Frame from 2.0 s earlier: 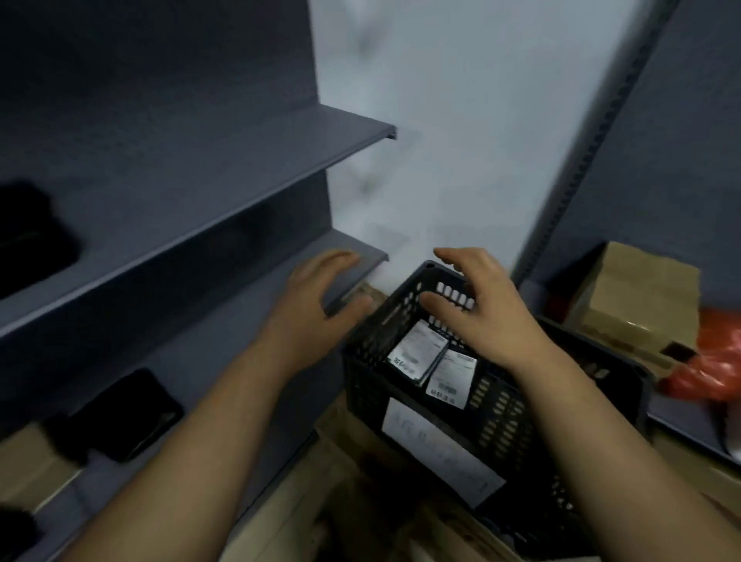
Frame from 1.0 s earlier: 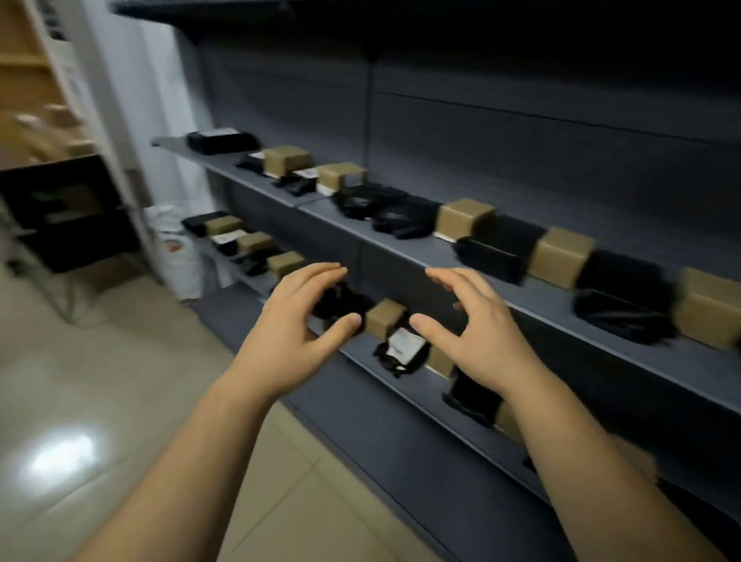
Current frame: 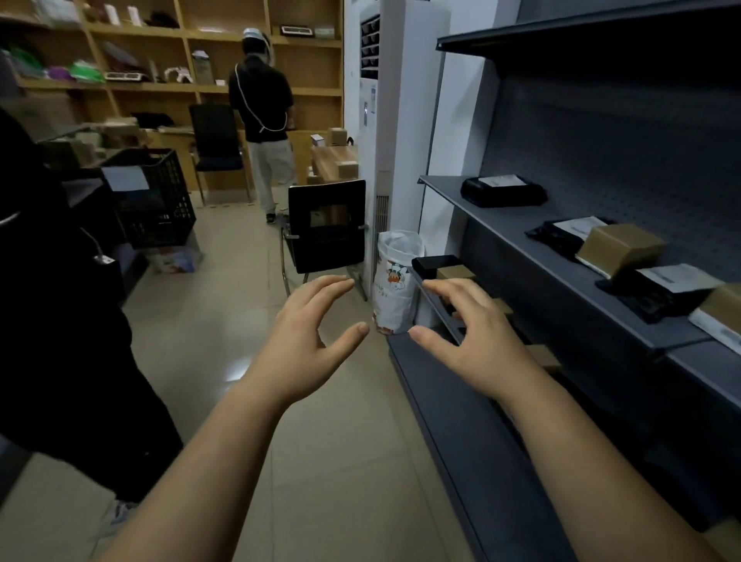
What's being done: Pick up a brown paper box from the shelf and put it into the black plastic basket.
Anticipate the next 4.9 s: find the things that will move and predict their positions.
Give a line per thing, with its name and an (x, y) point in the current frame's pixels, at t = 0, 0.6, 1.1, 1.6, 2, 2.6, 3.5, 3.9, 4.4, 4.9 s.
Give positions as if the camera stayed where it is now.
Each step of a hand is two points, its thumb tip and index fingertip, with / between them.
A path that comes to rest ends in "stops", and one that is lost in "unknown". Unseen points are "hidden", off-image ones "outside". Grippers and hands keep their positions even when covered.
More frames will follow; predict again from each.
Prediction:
black package with white label: (570, 234) (570, 234) (570, 234) (570, 234) (570, 234) (576, 223) (556, 220) (563, 193) (543, 213) (539, 211)
left hand: (366, 324)/(356, 281) (404, 221)/(404, 201) (437, 191)/(443, 180) (492, 192)/(510, 182) (535, 208)/(550, 195) (552, 229)/(566, 222) (536, 214)/(540, 215) (534, 201)/(544, 189) (524, 211)/(533, 207) (538, 205)/(550, 198)
right hand: (413, 327)/(421, 279) (429, 225)/(441, 204) (458, 192)/(475, 181) (508, 201)/(536, 197) (546, 215)/(569, 210) (564, 235)/(581, 232) (556, 225)/(565, 230) (547, 215)/(571, 200) (538, 223)/(562, 221) (563, 213)/(583, 209)

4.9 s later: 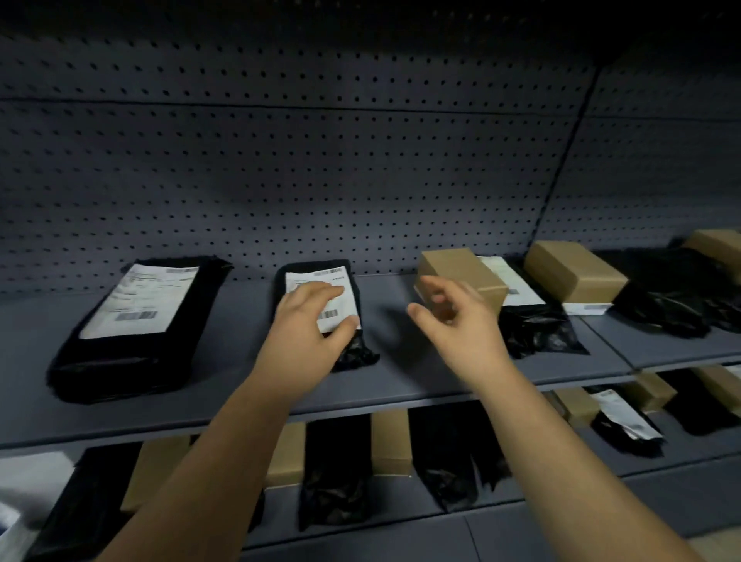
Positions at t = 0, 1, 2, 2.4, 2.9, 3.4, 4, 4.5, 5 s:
brown paper box with white label: (462, 278) (448, 289) (437, 292) (420, 289) (434, 294) (431, 284) (442, 266) (436, 276) (439, 253)
left hand: (351, 318)/(342, 290) (441, 303)/(439, 281) (431, 315)/(421, 293) (425, 296)/(421, 274) (433, 304)/(426, 278) (433, 304)/(418, 278) (436, 311)/(420, 261) (427, 273)/(394, 220) (435, 283)/(400, 235)
right hand: (411, 306)/(419, 281) (474, 306)/(467, 288) (452, 308)/(448, 279) (447, 314)/(454, 291) (456, 308)/(457, 280) (455, 306)/(457, 277) (465, 317)/(482, 261) (470, 321)/(477, 270) (489, 265)/(489, 246)

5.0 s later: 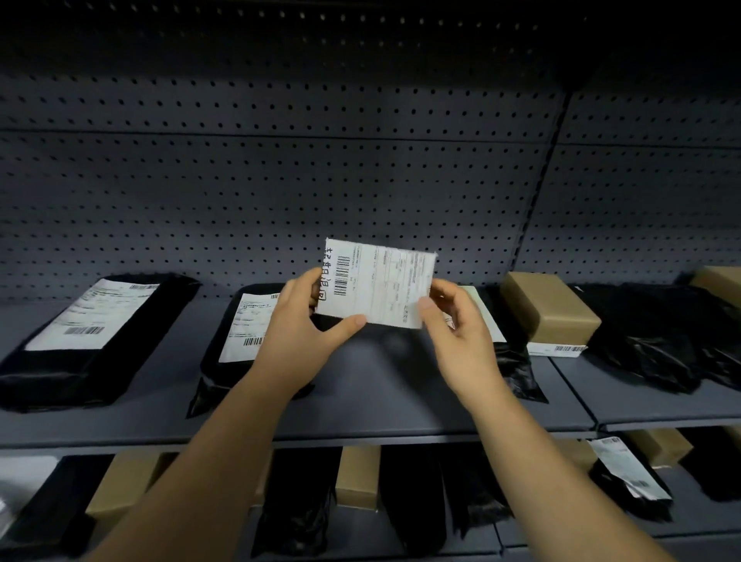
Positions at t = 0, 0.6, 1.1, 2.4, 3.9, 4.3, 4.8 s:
brown paper box with white label: (376, 284) (384, 279) (382, 272) (391, 278) outside hidden hidden
left hand: (360, 316)/(330, 265) (356, 322)/(346, 295) (366, 321)/(356, 306) (360, 337)/(354, 308) outside outside unknown
right hand: (418, 301)/(420, 281) (417, 274)/(435, 243) (394, 338)/(412, 258) (405, 338)/(419, 276) unknown

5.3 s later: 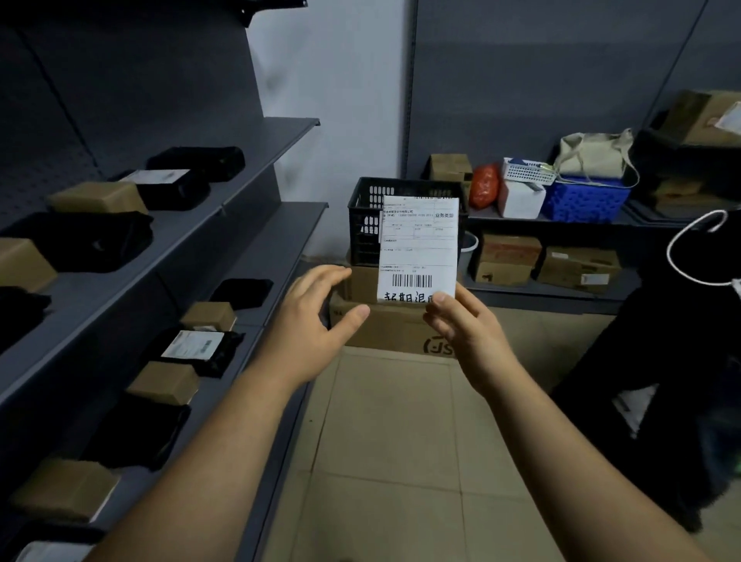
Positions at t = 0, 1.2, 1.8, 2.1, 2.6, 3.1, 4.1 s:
brown paper box with white label: (418, 251) (459, 143) (421, 138) (421, 147) (419, 176) (396, 182) (369, 206)
left hand: (365, 305)/(352, 268) (431, 175)/(423, 166) (404, 165)/(400, 158) (404, 173)/(400, 166) (405, 184)/(398, 185) (380, 185)/(375, 186) (360, 191)/(355, 191)
right hand: (430, 297)/(424, 279) (462, 182)/(456, 185) (428, 166)/(431, 174) (427, 173)/(429, 180) (423, 200)/(424, 206) (402, 206)/(400, 211) (376, 226)/(376, 231)

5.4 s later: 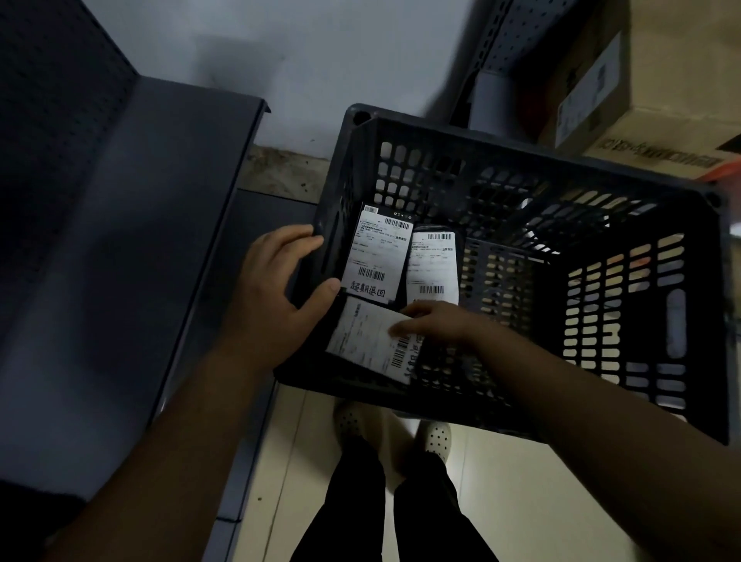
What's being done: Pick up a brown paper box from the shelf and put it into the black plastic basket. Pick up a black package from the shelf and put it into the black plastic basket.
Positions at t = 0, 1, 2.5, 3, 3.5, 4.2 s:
left hand: (331, 276)/(318, 241) (336, 276)/(323, 242) (390, 305)/(382, 252) (542, 452)/(482, 266) unknown
right hand: (388, 334)/(398, 319) (376, 336)/(396, 331) (424, 328)/(438, 296) (634, 426)/(604, 242) unknown

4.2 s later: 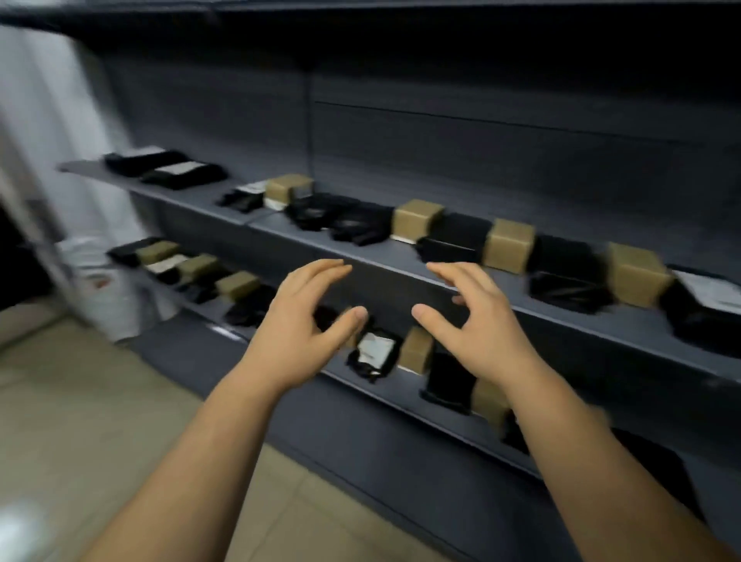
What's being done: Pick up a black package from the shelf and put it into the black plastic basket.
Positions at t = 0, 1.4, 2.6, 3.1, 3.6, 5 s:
small black package with yellowish label: (245, 196) (245, 196) (245, 196) (248, 190) (242, 178) (237, 188)
left hand: (366, 307)/(355, 265) (31, 188)/(28, 174) (201, 178)/(213, 170) (232, 185)/(241, 182) (221, 186)/(225, 175) (219, 185)/(223, 181)
right hand: (419, 303)/(423, 262) (72, 192)/(81, 172) (215, 184)/(234, 177) (240, 188)/(252, 190) (232, 192)/(252, 181) (230, 188)/(247, 186)

